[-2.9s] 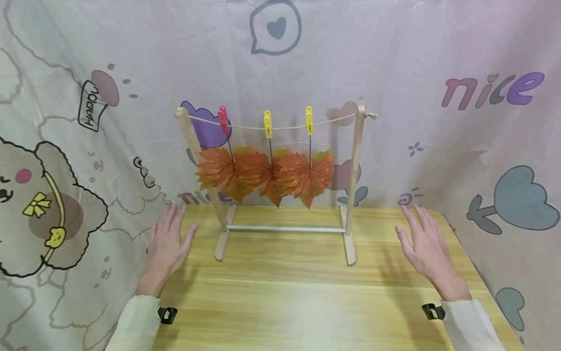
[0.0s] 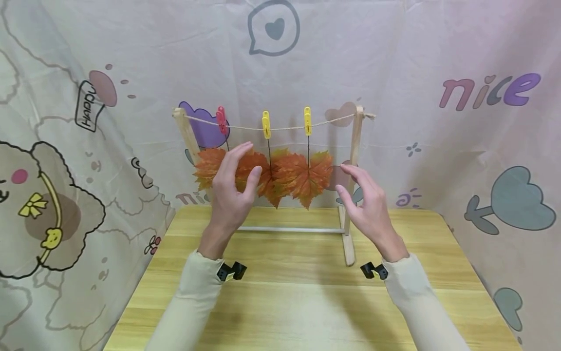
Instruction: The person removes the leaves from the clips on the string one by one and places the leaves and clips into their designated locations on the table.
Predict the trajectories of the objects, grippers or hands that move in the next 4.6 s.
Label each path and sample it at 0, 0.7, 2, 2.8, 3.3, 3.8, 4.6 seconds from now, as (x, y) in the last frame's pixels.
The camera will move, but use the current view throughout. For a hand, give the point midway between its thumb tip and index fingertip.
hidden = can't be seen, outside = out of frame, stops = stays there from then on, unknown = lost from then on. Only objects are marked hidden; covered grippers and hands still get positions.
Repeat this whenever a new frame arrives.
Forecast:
left hand: (250, 156) (270, 140) (298, 113) (305, 112) (301, 116) (300, 116) (296, 113)
right hand: (337, 176) (325, 166) (310, 149) (302, 155) (305, 157) (307, 157) (308, 162)

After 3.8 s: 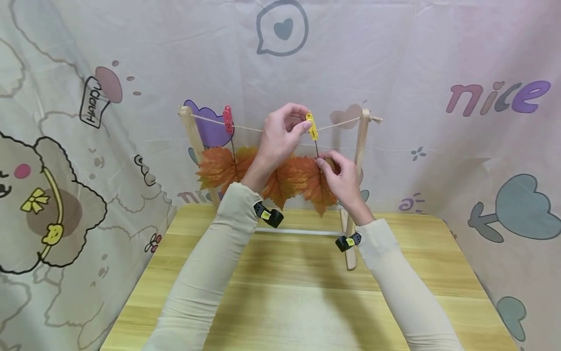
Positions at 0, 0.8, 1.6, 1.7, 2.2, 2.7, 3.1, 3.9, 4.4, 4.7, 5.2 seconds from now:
yellow clothespin: (312, 126) (311, 125) (302, 118) (301, 120) (297, 142) (294, 169) (299, 193) (298, 226) (302, 242) (304, 250) (306, 258)
orange maple leaf: (314, 182) (314, 186) (317, 201) (317, 205) (321, 219) (326, 237) (329, 246) (338, 265) (350, 273) (359, 279) (369, 285)
left hand: (306, 117) (302, 114) (293, 108) (291, 110) (286, 133) (285, 163) (291, 188) (291, 221) (297, 237) (298, 244) (301, 253)
right hand: (312, 158) (313, 164) (318, 181) (318, 184) (324, 199) (332, 213) (337, 221) (347, 236) (360, 245) (367, 250) (375, 257)

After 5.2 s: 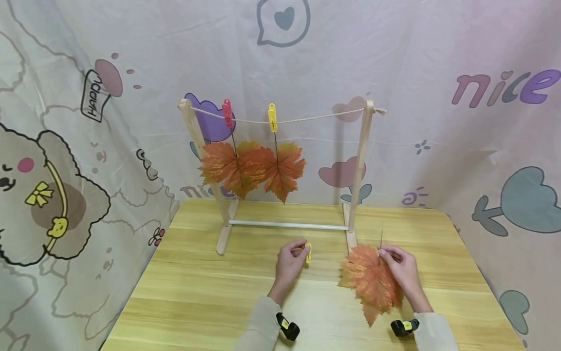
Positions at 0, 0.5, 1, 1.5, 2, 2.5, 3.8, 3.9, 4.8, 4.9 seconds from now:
orange maple leaf: (372, 279) (380, 280) (382, 276) (383, 276) (384, 277) (387, 278) (411, 285) stops
left hand: (304, 248) (307, 252) (313, 252) (315, 253) (316, 254) (315, 256) (287, 232) (286, 230) (272, 203) (271, 199)
right hand: (377, 251) (382, 252) (384, 251) (382, 251) (383, 251) (391, 249) (357, 228) (356, 226) (330, 201) (327, 197)

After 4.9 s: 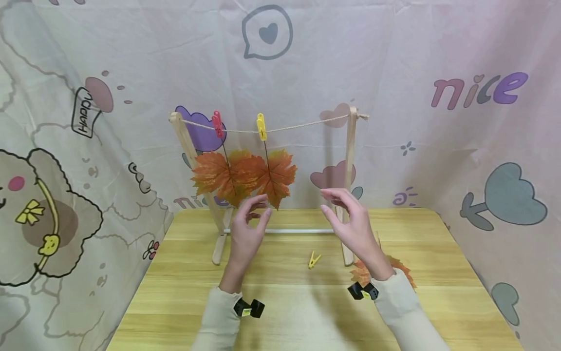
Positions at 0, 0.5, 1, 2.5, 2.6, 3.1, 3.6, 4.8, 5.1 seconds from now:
yellow clothespin: (261, 127) (261, 127) (261, 127) (263, 128) (262, 128) (262, 131) (261, 136) (255, 125) (251, 117)
orange maple leaf: (269, 176) (269, 176) (269, 176) (268, 180) (273, 181) (278, 181) (280, 180) (288, 187) (291, 192)
left hand: (263, 204) (250, 179) (243, 157) (255, 116) (255, 116) (252, 120) (251, 125) (239, 116) (234, 112)
right hand: (317, 201) (298, 181) (286, 166) (258, 150) (260, 151) (264, 153) (266, 156) (278, 169) (281, 174)

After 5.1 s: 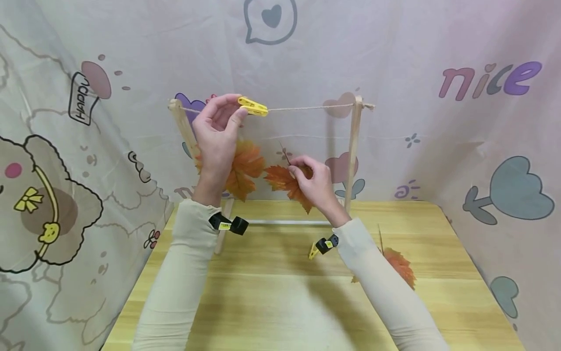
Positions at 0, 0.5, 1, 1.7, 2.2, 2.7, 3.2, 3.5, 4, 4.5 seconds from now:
yellow clothespin: (253, 106) (252, 107) (255, 137) (270, 183) (275, 206) (279, 222) (282, 230) (282, 237) (285, 244) (291, 244)
orange maple leaf: (293, 184) (299, 188) (311, 198) (333, 227) (344, 246) (361, 256) (383, 262) (399, 267) (417, 276) (417, 275)
left hand: (236, 100) (233, 100) (238, 130) (256, 180) (265, 203) (272, 217) (277, 227) (277, 234) (282, 241) (286, 246)
right hand: (283, 166) (292, 172) (307, 183) (334, 202) (351, 214) (369, 223) (394, 230) (410, 235) (420, 247) (420, 247)

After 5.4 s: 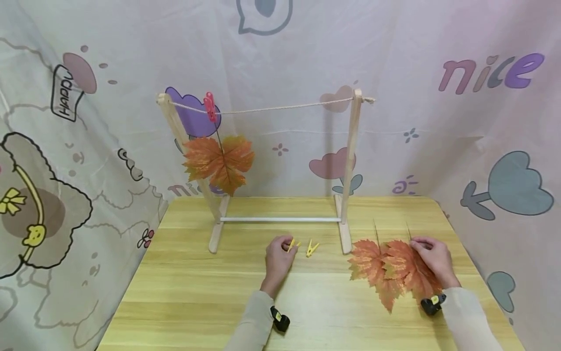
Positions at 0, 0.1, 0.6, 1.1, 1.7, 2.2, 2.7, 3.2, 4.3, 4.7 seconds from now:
left hand: (290, 246) (290, 247) (286, 247) (279, 245) (261, 231) (246, 225) (235, 220) (225, 212) (209, 173) (198, 153)
right hand: (410, 244) (410, 243) (411, 243) (416, 233) (394, 222) (375, 219) (350, 218) (323, 213) (275, 177) (257, 163)

